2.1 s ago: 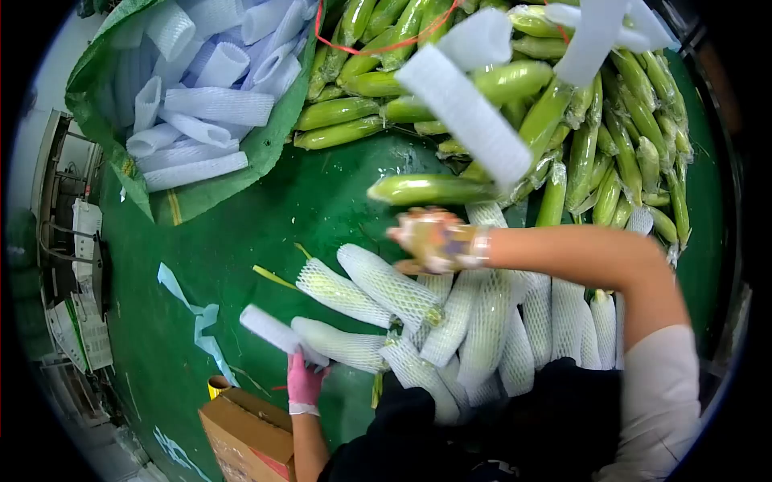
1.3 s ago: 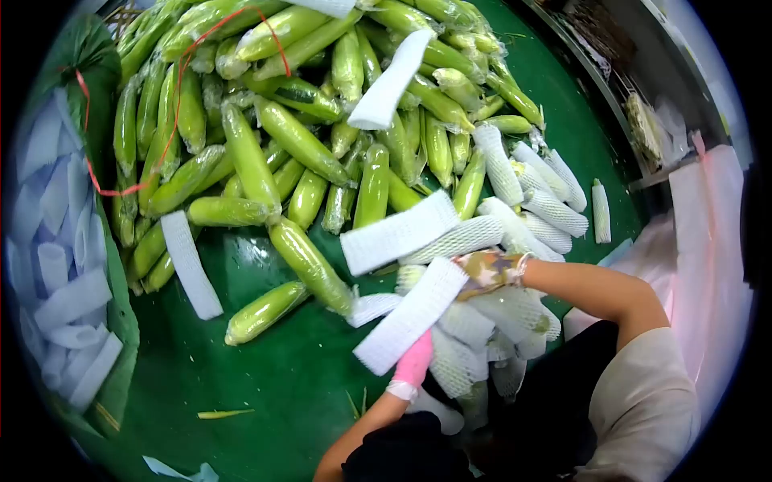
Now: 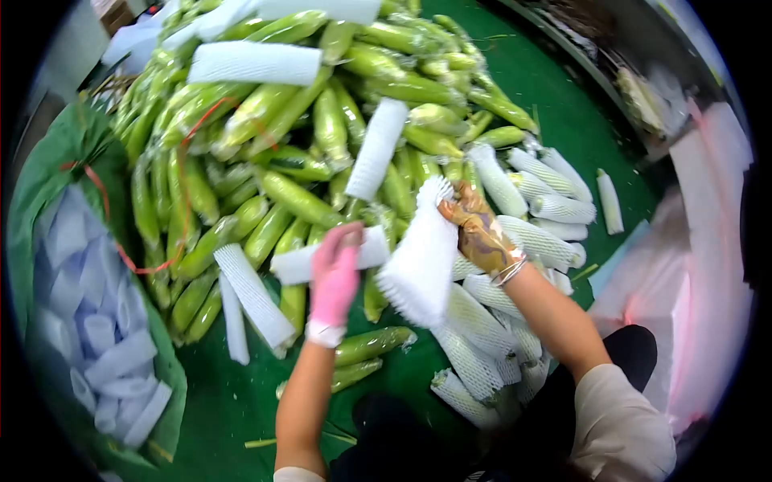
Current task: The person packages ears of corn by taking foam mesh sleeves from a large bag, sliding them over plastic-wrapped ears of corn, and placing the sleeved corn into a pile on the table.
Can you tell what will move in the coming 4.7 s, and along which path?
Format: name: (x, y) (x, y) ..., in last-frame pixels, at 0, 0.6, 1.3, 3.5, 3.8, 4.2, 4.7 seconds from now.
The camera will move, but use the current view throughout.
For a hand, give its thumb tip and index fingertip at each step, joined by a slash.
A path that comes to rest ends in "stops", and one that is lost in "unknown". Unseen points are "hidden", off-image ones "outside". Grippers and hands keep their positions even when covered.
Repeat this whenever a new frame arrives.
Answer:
white foam mesh sleeve: (422, 255) (464, 207) (469, 161) hidden hidden hidden hidden
white foam mesh sleeve: (378, 148) (378, 148) (378, 148) (442, 266) (448, 225) (437, 221) (527, 212)
plastic-wrapped ear of corn: hidden hidden hidden (441, 252) (437, 244) (436, 224) (528, 213)
left hand: (355, 239)/(358, 229) (471, 212)/(464, 204) (454, 162)/(459, 165) (422, 250)/(447, 240) (428, 244)/(421, 245) (411, 205)/(405, 217) (496, 210)/(485, 216)
right hand: (439, 202)/(438, 188) (483, 218)/(490, 224) (477, 152)/(470, 160) (452, 246)/(462, 250) (422, 213)/(422, 217) (432, 211)/(435, 213) (519, 223)/(499, 215)

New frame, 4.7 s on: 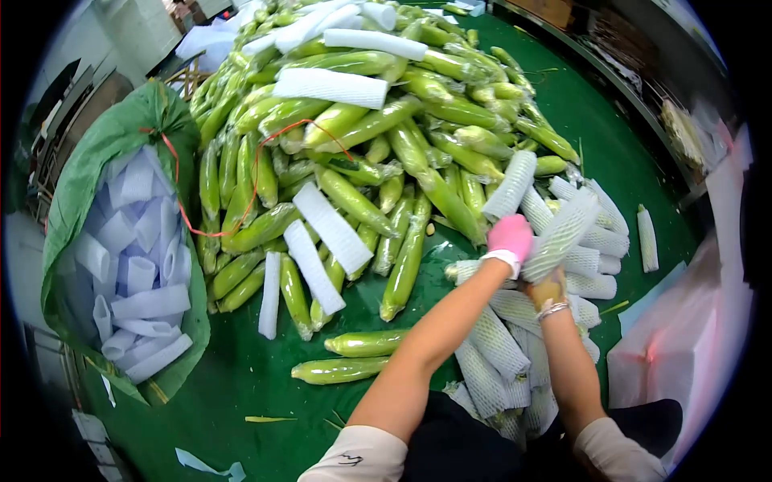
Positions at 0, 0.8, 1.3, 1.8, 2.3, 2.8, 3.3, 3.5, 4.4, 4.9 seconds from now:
white foam mesh sleeve: (332, 227) (351, 286) (408, 327) (462, 236) (425, 349) (397, 366) (423, 311) (556, 262) (572, 232) (572, 232)
white foam mesh sleeve: (330, 87) (330, 87) (330, 87) (330, 87) (330, 87) (330, 87) (330, 87) (330, 87) (495, 247) (466, 274)
plastic-wrapped ear of corn: hidden hidden hidden (466, 241) (446, 280) (402, 334) (420, 298) (556, 263) (572, 232) (572, 232)
left hand: (526, 227)/(516, 232) (330, 281)/(334, 272) (398, 284)/(409, 278) (431, 227)/(435, 225) (452, 290)/(470, 289) (386, 322)/(397, 330) (413, 309)/(408, 313) (473, 280)/(467, 274) (453, 218)/(456, 216) (462, 231)/(474, 247)
right hand: (550, 245)/(532, 236) (338, 270)/(346, 251) (416, 292)/(419, 277) (487, 232)/(477, 231) (462, 285)/(469, 281) (416, 317)/(422, 323) (449, 315)/(434, 308) (543, 280)/(519, 272) (481, 218)/(478, 214) (476, 244)/(484, 247)

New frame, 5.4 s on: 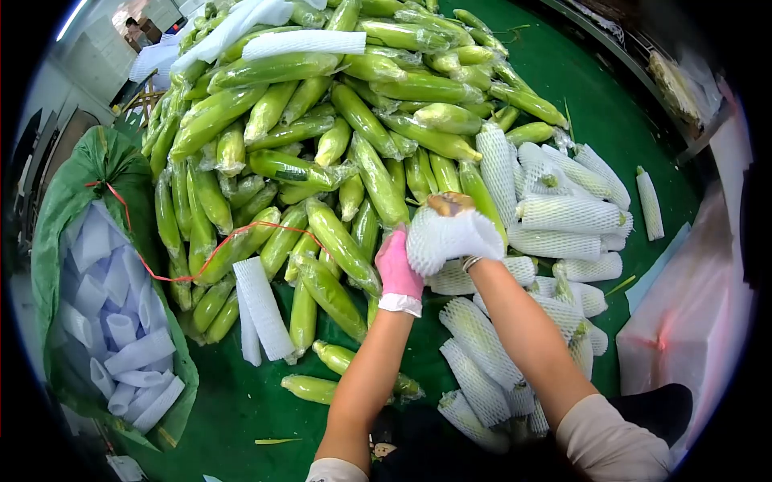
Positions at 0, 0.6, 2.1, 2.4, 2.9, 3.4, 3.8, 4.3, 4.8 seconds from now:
white foam mesh sleeve: (451, 237) (422, 220) hidden hidden hidden hidden hidden hidden hidden
white foam mesh sleeve: (264, 308) (264, 308) (498, 190) (501, 228) (383, 247) (450, 218) (578, 221) hidden hidden
white foam mesh sleeve: (249, 330) (249, 330) (249, 330) (249, 330) (249, 330) (249, 330) (249, 330) (317, 370) (473, 274)
plastic-wrapped ear of corn: (434, 235) (417, 212) hidden hidden hidden hidden hidden hidden hidden
plastic-wrapped ear of corn: (480, 196) (480, 196) (480, 196) (480, 196) (420, 245) (452, 209) (579, 219) hidden hidden
left hand: (400, 225)/(410, 222) (418, 215)/(427, 210) (479, 203)/(481, 203) (491, 217)/(481, 230) (398, 251)/(423, 240) (417, 236)/(416, 240) (373, 246)/(350, 233) (277, 331)/(282, 311) (417, 271)/(420, 266)
right hand: (428, 204)/(430, 209) (442, 200)/(429, 203) (518, 208)/(507, 206) (491, 236)/(492, 229) (415, 217)/(418, 224) (439, 223)/(440, 223) (565, 217)/(546, 204) (294, 329)/(295, 298) (428, 263)/(432, 257)

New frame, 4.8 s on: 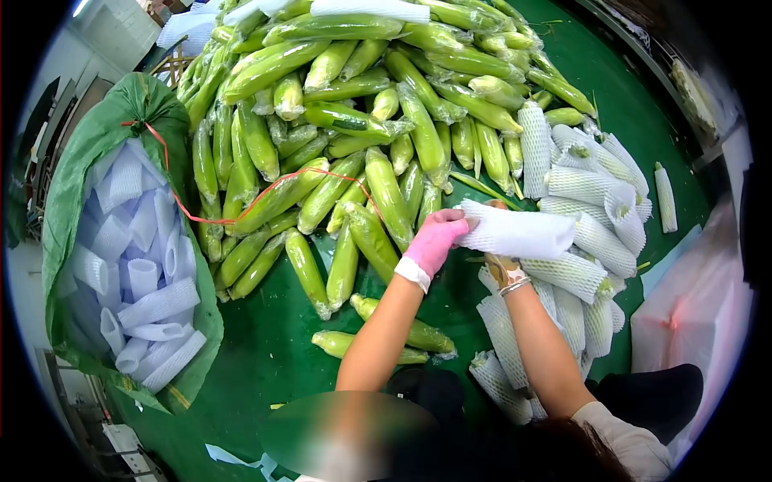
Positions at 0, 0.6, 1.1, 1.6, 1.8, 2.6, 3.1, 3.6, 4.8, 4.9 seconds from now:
white foam mesh sleeve: (515, 231) (426, 254) (409, 273) (458, 264) (422, 203) (566, 206) (556, 218) stops
white foam mesh sleeve: (369, 8) (369, 8) (369, 8) (369, 8) (369, 8) (369, 8) (460, 124) (429, 359) (388, 373) (401, 362)
plastic-wrapped ear of corn: (429, 202) (429, 202) (429, 202) (447, 205) (437, 187) (566, 207) (556, 218) stops
plastic-wrapped ear of corn: hidden hidden (416, 325) (416, 325) (416, 325) (416, 325) (416, 325) (416, 325) (388, 344) (397, 346)
left hand: (472, 219)/(471, 217) (420, 227)/(414, 219) (401, 244)/(387, 242) (439, 210)/(451, 220) (435, 181)/(438, 182) (431, 69)/(414, 51) (443, 117)/(445, 110) (422, 317)/(422, 309) (367, 322)/(365, 328) (366, 329)/(364, 334)
right hand: (477, 216)/(480, 212) (454, 252)/(452, 256) (451, 257)/(444, 257) (465, 195)/(468, 203) (452, 162)/(457, 169) (588, 247)/(594, 204) (525, 146)/(551, 81) (426, 318)/(426, 309) (407, 320)/(411, 329) (406, 318)/(408, 326)

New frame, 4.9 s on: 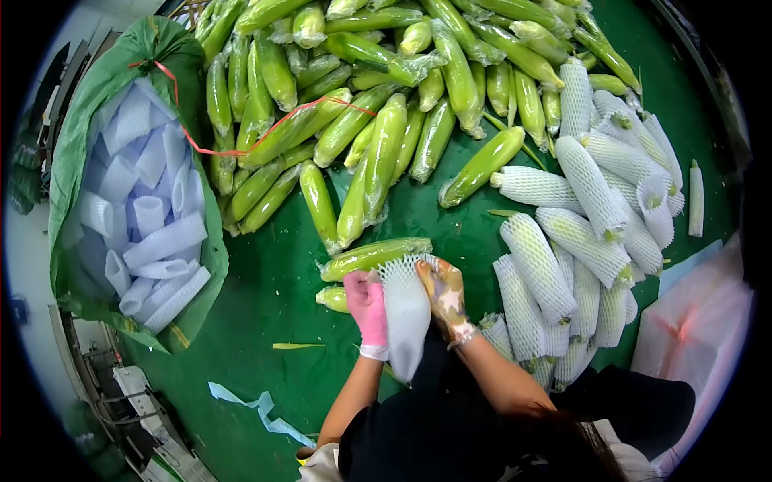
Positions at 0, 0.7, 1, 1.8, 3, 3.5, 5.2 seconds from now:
white foam mesh sleeve: (407, 313) (571, 318) hidden hidden hidden hidden hidden
plastic-wrapped ear of corn: (405, 295) (575, 315) hidden hidden hidden hidden hidden
bunch of white foam sleeves: hidden (132, 226) (132, 226) (204, 219) (282, 207) (301, 214) (301, 214)
left hand: (374, 273)/(372, 279) (418, 267)/(415, 252) (115, 225)/(89, 244) (177, 180)/(170, 184) (240, 205)/(243, 189) (279, 341)/(285, 335) (458, 186)/(465, 173)
right hand: (418, 266)/(419, 275) (533, 296)/(521, 262) (601, 281)/(608, 240) (109, 223)/(95, 200) (278, 148)/(231, 148) (444, 228)/(414, 213) (475, 144)/(474, 155)

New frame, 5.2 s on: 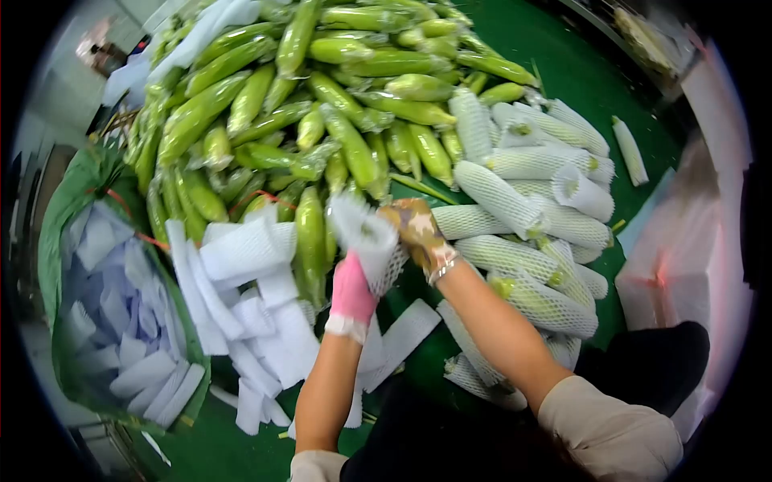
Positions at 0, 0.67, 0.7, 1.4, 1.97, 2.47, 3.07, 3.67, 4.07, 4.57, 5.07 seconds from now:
bunch of white foam sleeves: (259, 307) (259, 307) (259, 307) (221, 334) (235, 323) stops
white foam mesh sleeve: (365, 241) (564, 238) (570, 237) hidden hidden hidden hidden hidden hidden hidden hidden
plastic-wrapped ear of corn: (369, 239) (564, 238) (570, 237) hidden hidden hidden hidden hidden hidden hidden hidden
white foam mesh sleeve: (247, 247) (247, 247) (247, 247) (204, 263) (302, 386) (401, 251) (360, 206) (386, 279) (370, 247) (453, 220) hidden
plastic-wrapped ear of corn: hidden (349, 217) (349, 217) (349, 217) (349, 217) (349, 217) (354, 214) (383, 289) (368, 252) (448, 224) hidden
left hand: (376, 259)/(381, 244) (395, 236)/(386, 229) (378, 239)/(369, 232) (259, 336)/(246, 326) (294, 330)/(298, 318) (348, 259)/(345, 251) (338, 220)/(327, 204) (385, 289)/(389, 276) (340, 256)/(349, 257) (391, 234)/(386, 237) (268, 338)/(262, 334)
right hand: (379, 217)/(382, 227) (429, 224)/(414, 231) (404, 228)/(393, 235) (218, 260)/(230, 225) (312, 341)/(304, 333) (342, 262)/(345, 262) (383, 208)/(375, 209) (368, 261)/(378, 262) (366, 233)/(366, 236) (428, 248)/(406, 238) (306, 333)/(314, 301)

